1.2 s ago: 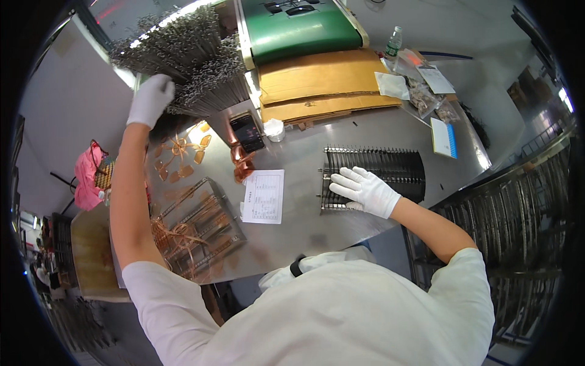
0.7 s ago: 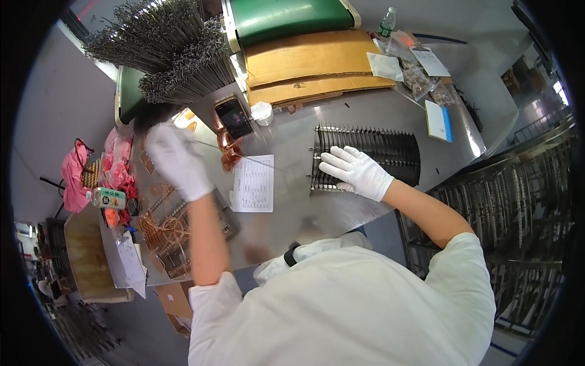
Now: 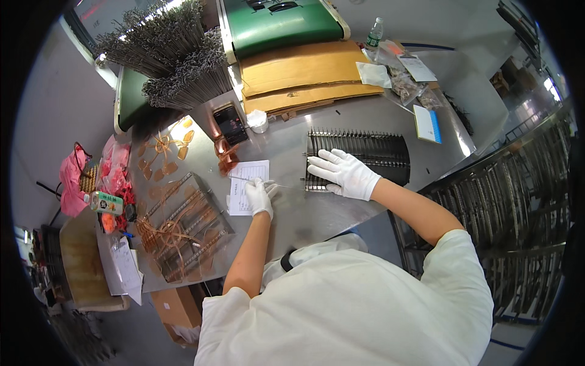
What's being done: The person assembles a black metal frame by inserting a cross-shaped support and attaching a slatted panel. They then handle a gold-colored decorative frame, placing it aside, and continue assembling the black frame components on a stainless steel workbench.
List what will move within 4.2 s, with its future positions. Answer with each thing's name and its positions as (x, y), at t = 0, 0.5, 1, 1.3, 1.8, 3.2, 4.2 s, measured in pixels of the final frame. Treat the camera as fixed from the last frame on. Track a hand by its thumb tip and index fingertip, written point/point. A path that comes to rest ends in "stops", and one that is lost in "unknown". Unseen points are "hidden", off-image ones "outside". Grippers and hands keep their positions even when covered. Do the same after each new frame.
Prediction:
thin metal rod: (258, 182) (263, 180) (260, 182) (257, 185) (266, 187) (309, 192) (355, 189)
left hand: (257, 178)/(259, 179) (253, 175)/(255, 176) (255, 178)/(257, 179) (256, 181)/(257, 182) (277, 185)/(276, 184) (274, 182)/(280, 190) (311, 193)/(305, 193)

